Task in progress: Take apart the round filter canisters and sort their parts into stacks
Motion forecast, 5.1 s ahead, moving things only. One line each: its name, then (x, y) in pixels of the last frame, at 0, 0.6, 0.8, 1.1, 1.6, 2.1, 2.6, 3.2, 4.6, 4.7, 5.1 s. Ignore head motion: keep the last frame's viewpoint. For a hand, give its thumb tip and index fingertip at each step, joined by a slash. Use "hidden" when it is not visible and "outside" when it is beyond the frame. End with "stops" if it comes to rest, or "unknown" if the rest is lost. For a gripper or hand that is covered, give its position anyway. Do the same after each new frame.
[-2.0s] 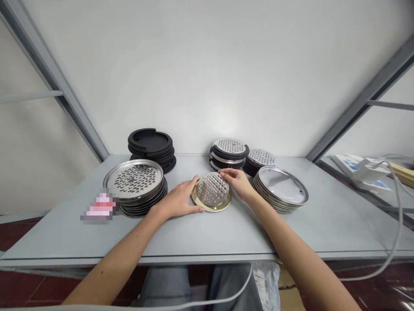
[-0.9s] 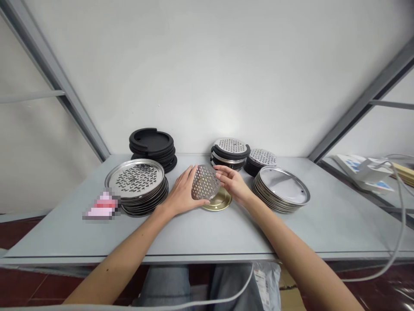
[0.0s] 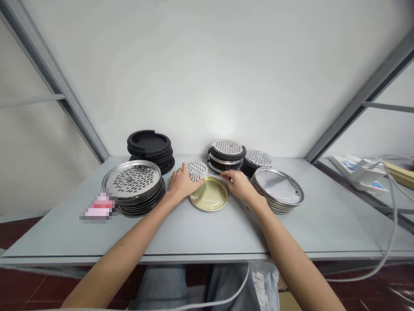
thin perforated metal disc: (196, 171) (196, 174) (171, 177) stops
gold metal base plate: (209, 194) (208, 194) (207, 194) (206, 194) (207, 194) (208, 187) stops
left hand: (205, 179)/(186, 163) (200, 188)/(198, 171) (195, 202)/(200, 183) (192, 205)/(199, 189) (192, 205)/(197, 194) (199, 202)/(203, 189) (198, 197)/(197, 197) stops
right hand: (226, 178)/(219, 177) (227, 188)/(223, 186) (227, 188)/(225, 189) (229, 190)/(228, 186) (229, 190)/(229, 189) (211, 186)/(207, 187) (205, 193)/(200, 194) (204, 193)/(202, 197) (205, 194)/(202, 199) stops

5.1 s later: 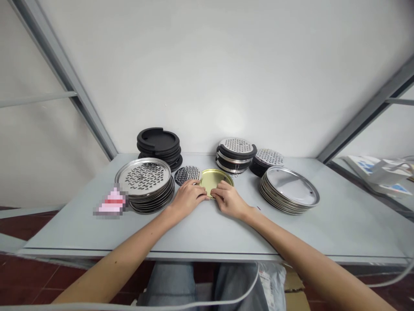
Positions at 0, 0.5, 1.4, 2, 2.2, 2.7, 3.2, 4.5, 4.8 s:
thin perforated metal disc: (188, 175) (188, 175) (188, 175) (188, 175) (188, 175) (188, 175) (182, 176) (203, 187) (205, 187)
gold metal base plate: (216, 183) (215, 184) (217, 180) (297, 167) (307, 174) (293, 182) stops
left hand: (208, 197)/(208, 196) (207, 199)/(207, 196) (206, 189)/(208, 184) (206, 191)/(209, 182) (206, 192)/(209, 186) (206, 192)/(209, 189) (200, 191)/(202, 185) (209, 197)/(202, 176) (210, 196)/(202, 177)
right hand: (214, 194)/(211, 199) (239, 178)/(235, 180) (228, 187)/(225, 183) (310, 181)/(317, 175) (301, 190)/(304, 185) (283, 195)/(281, 191) (280, 190)/(276, 185) (215, 179)/(210, 174) (219, 175)/(215, 171)

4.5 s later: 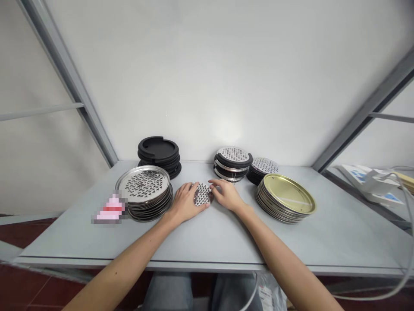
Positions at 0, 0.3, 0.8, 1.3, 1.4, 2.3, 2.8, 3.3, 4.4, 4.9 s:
thin perforated metal disc: (200, 194) (202, 194) (201, 193) (204, 192) (204, 191) (278, 149) hidden hidden (266, 163) (266, 163)
black round canister holder: (234, 161) (234, 161) (234, 161) (234, 161) (234, 161) (234, 161) (234, 161) (234, 161) (232, 158) (224, 162)
silver perforated canister lid: (233, 155) (233, 155) (233, 155) (233, 155) (233, 155) (233, 155) (233, 155) (233, 155) (232, 153) (223, 156)
left hand: (207, 205)/(200, 184) (208, 204)/(200, 184) (208, 202)/(201, 184) (208, 203)/(202, 180) (208, 203)/(201, 179) (199, 191)/(193, 170) (198, 190)/(194, 174) (199, 191)/(198, 176) (202, 198)/(205, 190) (200, 190)/(196, 172)
right hand: (212, 187)/(208, 182) (217, 183)/(213, 179) (213, 186)/(210, 182) (216, 184)/(213, 181) (216, 184)/(213, 181) (296, 157)/(301, 152) unknown

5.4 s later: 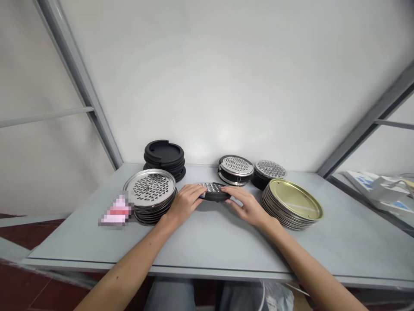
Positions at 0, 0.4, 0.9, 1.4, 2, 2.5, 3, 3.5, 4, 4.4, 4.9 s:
black round canister holder: (214, 193) (215, 195) (219, 197) (236, 192) (248, 180) (237, 180) (196, 153) (179, 147) (168, 151) stops
silver perforated canister lid: (213, 187) (213, 189) (214, 192) (215, 190) (206, 187) (206, 189) stops
gold base with perforated disc: hidden hidden hidden (215, 194) (206, 192) (206, 195) stops
left hand: (203, 197)/(208, 190) (209, 205)/(215, 193) (215, 211)/(215, 198) (204, 198)/(206, 188) (205, 196)/(210, 189) (205, 204)/(211, 199) (170, 170)/(176, 171) (155, 150)/(154, 145) (163, 162)/(159, 145) (160, 163)/(160, 148) (159, 162)/(158, 151)
right hand: (228, 202)/(221, 190) (223, 208)/(217, 194) (230, 208)/(223, 197) (254, 191)/(247, 182) (271, 176)/(264, 166) (251, 182)/(247, 173) (207, 165)/(201, 158) (190, 157)/(184, 152) (184, 158)/(175, 154) (179, 158)/(171, 153) (176, 158)/(169, 153)

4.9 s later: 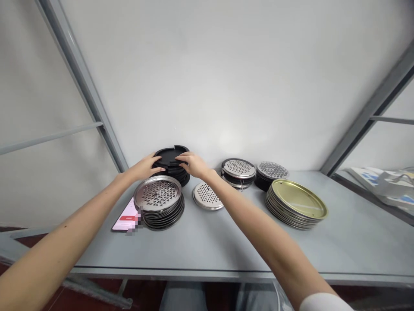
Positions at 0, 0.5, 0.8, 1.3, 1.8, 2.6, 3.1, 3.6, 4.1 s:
gold base with perforated disc: (209, 200) (209, 200) (209, 200) (209, 200) (209, 200) (215, 200) (213, 200) (217, 201) (217, 203)
left hand: (165, 169)/(164, 158) (161, 167)/(160, 159) (161, 169)/(159, 160) (161, 168)/(158, 157) (162, 169)/(159, 156) (225, 207)/(220, 186) (222, 211)/(210, 184) (224, 212)/(215, 185) (223, 219)/(213, 185)
right hand: (181, 164)/(174, 159) (181, 165)/(181, 158) (180, 165)/(179, 158) (177, 168)/(177, 156) (175, 172)/(179, 153) (238, 185)/(233, 183) (230, 197)/(225, 190) (227, 210)/(222, 188) (228, 210)/(223, 188)

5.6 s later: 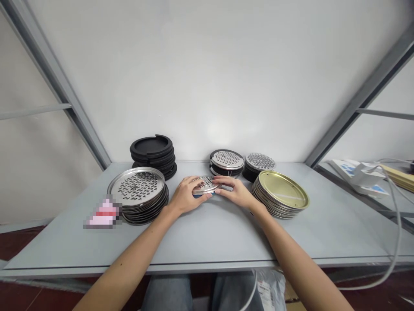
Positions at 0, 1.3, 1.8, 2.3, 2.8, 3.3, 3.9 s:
silver perforated canister lid: (203, 184) (207, 182) (209, 177) (206, 171) (203, 183) (205, 183) (142, 178)
gold base with perforated disc: (204, 190) (210, 197) stops
left hand: (210, 196)/(205, 181) (207, 192)/(205, 178) (207, 189)/(198, 168) (210, 195)/(195, 161) (213, 205)/(203, 166) (211, 207)/(209, 164) (155, 191)/(140, 153)
right hand: (216, 192)/(212, 182) (220, 187)/(215, 176) (229, 177)/(224, 171) (219, 180)/(219, 180) (217, 185)/(217, 186) (228, 172)/(223, 176) (222, 177)/(219, 182)

